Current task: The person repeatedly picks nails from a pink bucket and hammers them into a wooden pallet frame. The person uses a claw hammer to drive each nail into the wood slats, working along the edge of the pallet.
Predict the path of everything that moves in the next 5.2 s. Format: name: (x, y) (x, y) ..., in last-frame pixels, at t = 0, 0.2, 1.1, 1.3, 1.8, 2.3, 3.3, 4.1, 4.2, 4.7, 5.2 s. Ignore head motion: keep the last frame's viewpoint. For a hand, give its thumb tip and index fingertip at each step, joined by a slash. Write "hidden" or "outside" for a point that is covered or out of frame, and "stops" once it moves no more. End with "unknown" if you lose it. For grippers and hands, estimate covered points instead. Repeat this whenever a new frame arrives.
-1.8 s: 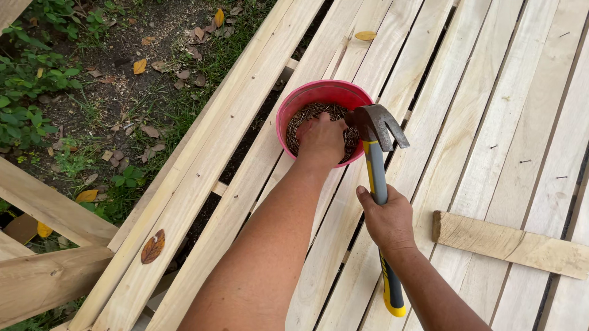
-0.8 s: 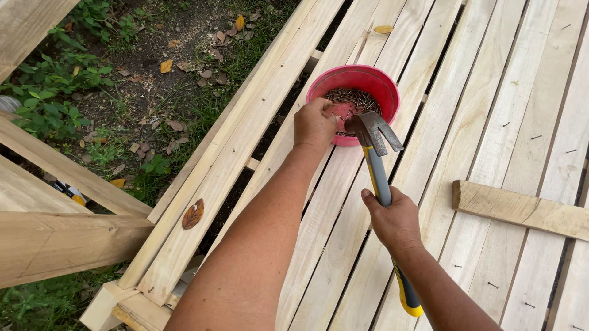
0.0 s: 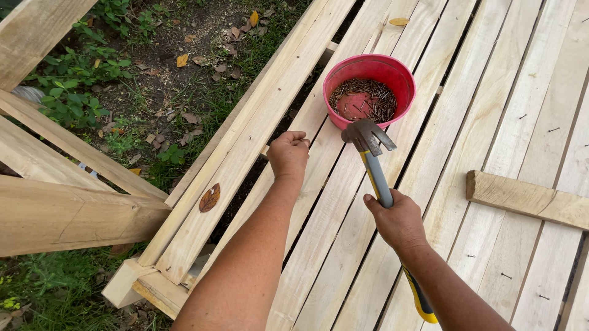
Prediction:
claw hammer with grey and yellow handle: (381, 188) (373, 197) (372, 210) (372, 209) (362, 205) (364, 196) (358, 196) (403, 177) (411, 174) stops
pink bucket of nails: (369, 94) (369, 94) (369, 94) (369, 94) (369, 94) (369, 94) (369, 94) (369, 94) (367, 94) (360, 105) (363, 103)
small metal nail: (302, 141) (292, 166) (311, 171) stops
left hand: (307, 142)/(306, 136) (293, 162)/(294, 160) (312, 170)/(311, 172) (313, 171)/(310, 171) (314, 170)/(309, 172) (306, 184)/(306, 185) (304, 182)/(307, 183) (342, 127)/(348, 117) (357, 125)/(368, 122) (360, 131)/(371, 125) (365, 115)/(363, 116)
right hand: (365, 199)/(376, 209) (359, 206)/(371, 215) (362, 223)/(375, 229) (363, 222)/(375, 228) (351, 218)/(364, 225) (350, 207)/(358, 213) (348, 210)/(360, 215) (383, 184)/(394, 203) (390, 181)/(401, 199) stops

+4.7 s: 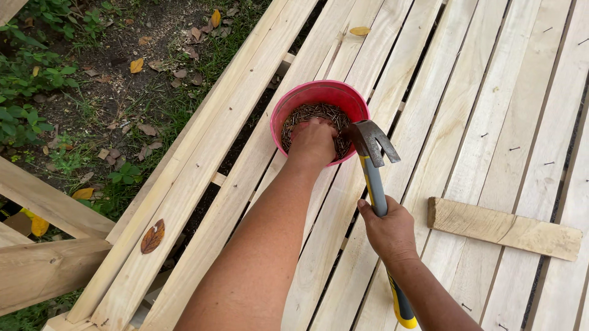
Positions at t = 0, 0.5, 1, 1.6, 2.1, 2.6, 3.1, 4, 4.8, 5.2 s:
claw hammer with grey and yellow handle: (376, 193) (376, 193) (376, 200) (375, 200) (365, 223) (361, 239) (357, 239) (357, 232) (352, 235) (351, 234)
small metal nail: hidden hidden (317, 124) (315, 122) (293, 192) (292, 197) (299, 196) stops
left hand: (326, 144)/(338, 137) (329, 128)/(328, 129) (315, 123)/(320, 123) (313, 123)/(316, 117) (295, 195)/(296, 191) (296, 196)/(296, 196) (300, 196)/(298, 195) (291, 210)/(291, 211) stops
right hand: (359, 201)/(370, 217) (358, 202)/(369, 220) (357, 210)/(368, 226) (356, 211)/(367, 227) (352, 237)/(363, 238) (352, 254)/(364, 261) (348, 255)/(360, 260) (342, 250)/(354, 251) (337, 247)/(346, 248) (338, 250)/(348, 250)

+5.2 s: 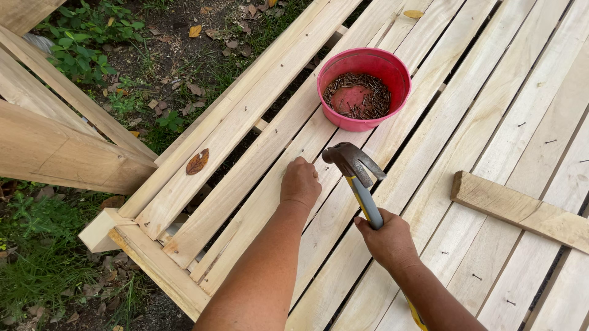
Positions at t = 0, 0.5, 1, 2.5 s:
claw hammer with grey and yellow handle: (370, 208) (371, 212) (400, 176) (411, 180)
left hand: (314, 179)/(314, 180) (315, 179)/(318, 180) (352, 122)/(355, 121) (354, 131)/(364, 128)
right hand: (355, 219)/(364, 224) (362, 227)/(372, 231) (382, 185)/(389, 196) (391, 184)/(397, 204)

